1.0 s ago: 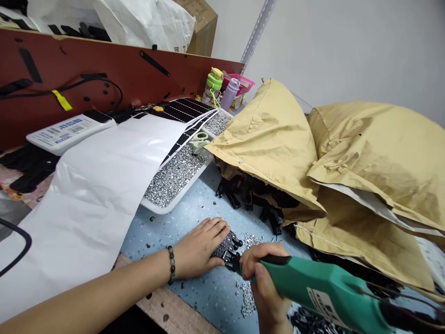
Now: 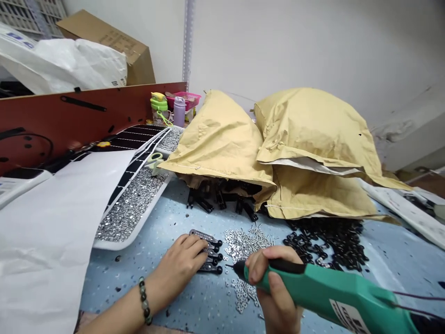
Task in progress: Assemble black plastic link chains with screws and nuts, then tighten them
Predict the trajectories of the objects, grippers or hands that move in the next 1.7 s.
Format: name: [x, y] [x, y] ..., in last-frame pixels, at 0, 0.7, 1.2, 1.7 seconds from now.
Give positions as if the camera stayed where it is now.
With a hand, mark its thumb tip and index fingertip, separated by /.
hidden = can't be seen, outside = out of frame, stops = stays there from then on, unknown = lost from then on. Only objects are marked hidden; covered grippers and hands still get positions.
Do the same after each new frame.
green electric screwdriver: [330, 292] [333, 282] [307, 269] [276, 259]
right hand: [272, 268]/[266, 256] [276, 259]/[273, 247] [254, 255]/[250, 244] [232, 251]/[230, 243]

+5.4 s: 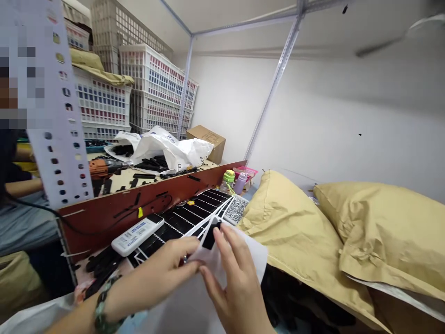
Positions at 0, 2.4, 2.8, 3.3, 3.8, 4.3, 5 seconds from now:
small set of black adhesive strips: [211, 234] outside outside outside outside outside hidden
left hand: [203, 257]/[199, 269] outside outside outside outside outside outside
right hand: [212, 267]/[215, 235] outside outside outside outside outside outside

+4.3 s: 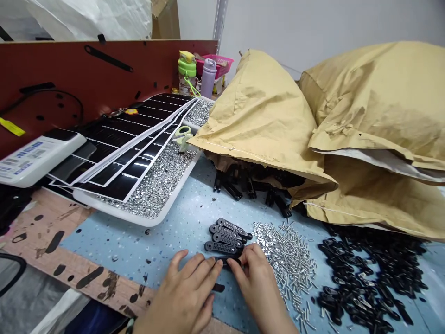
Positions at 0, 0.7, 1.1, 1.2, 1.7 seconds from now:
left hand: [209, 285]/[227, 263] [199, 270]/[213, 244] [201, 271]/[216, 249] [203, 269]/[217, 247] [198, 269]/[217, 248]
right hand: [232, 253]/[240, 268] [231, 246]/[228, 247] [225, 243]/[221, 248] [225, 243]/[221, 249] [224, 243]/[225, 242]

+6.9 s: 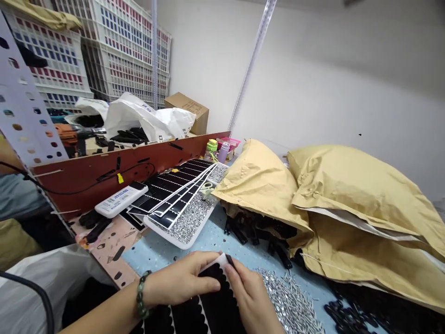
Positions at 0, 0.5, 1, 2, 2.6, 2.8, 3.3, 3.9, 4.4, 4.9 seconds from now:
sheet of black adhesive strips: [195, 308] [194, 281] [148, 212] stops
wide set of black adhesive strips: [229, 263] [256, 224] [254, 231] [219, 299] [219, 304] [219, 304] [222, 303] [213, 275] hidden hidden
left hand: [223, 288]/[235, 271] [189, 248]/[201, 224] [215, 193]/[218, 207] [209, 293]/[230, 282] [213, 298]/[232, 284] [213, 299]/[232, 285] [216, 294]/[234, 283] [215, 273]/[227, 265] [206, 284]/[222, 271] [208, 292]/[224, 279]
right hand: [225, 266]/[215, 262] [258, 214]/[250, 222] [242, 234]/[252, 228] [247, 280]/[246, 295] [243, 281]/[243, 300] [242, 281]/[242, 299] [241, 281]/[239, 297] [238, 273]/[231, 261] [241, 274]/[243, 288] [235, 274]/[235, 294]

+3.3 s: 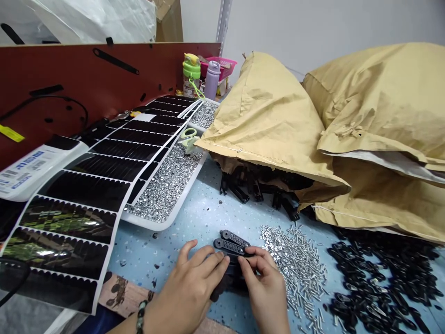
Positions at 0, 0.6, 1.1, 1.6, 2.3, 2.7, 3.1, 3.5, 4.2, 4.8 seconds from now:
bunch of black plastic links: [232, 257] [232, 257] [232, 257] [232, 257] [232, 257] [232, 257] [232, 257] [232, 257] [232, 257] [227, 287]
wide set of black adhesive strips: [219, 288] [203, 263] hidden hidden hidden [206, 270] hidden hidden hidden hidden
left hand: [210, 276]/[234, 260] [205, 260]/[223, 245] [195, 272]/[216, 252] [199, 278]/[220, 260] [201, 269]/[222, 255] [205, 264]/[229, 241] [207, 266]/[229, 246] [209, 265]/[230, 245] [219, 291]/[238, 238] [217, 291]/[238, 239]
right hand: [242, 255]/[241, 269] [238, 249]/[228, 235] [242, 252]/[245, 265] [234, 250]/[236, 268] [231, 249]/[242, 254] [231, 268]/[225, 273] [241, 240]/[243, 258] [240, 241]/[240, 257] [225, 281]/[234, 248] [217, 298]/[223, 257]

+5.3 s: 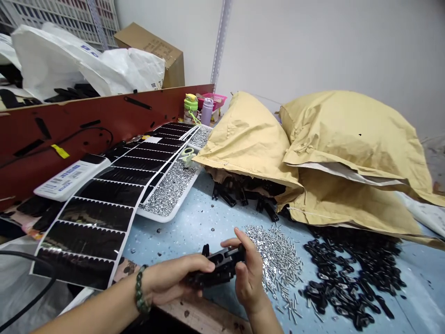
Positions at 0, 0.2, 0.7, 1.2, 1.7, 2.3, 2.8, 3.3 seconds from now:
bunch of black plastic links: [219, 265] [207, 266] [209, 254] [211, 250] stops
left hand: [214, 264]/[221, 263] [197, 241]/[212, 253] [201, 254]/[211, 226] [207, 271]/[200, 225] [202, 306]/[215, 278] [192, 299]/[216, 276] [194, 296]/[214, 275] [178, 282]/[199, 264]
right hand: [240, 259]/[230, 234] [227, 232]/[223, 244] [224, 231]/[222, 230] [236, 246]/[236, 252] [224, 262]/[226, 269] [223, 262]/[224, 266] [214, 279]/[211, 262] [212, 254]/[209, 255]

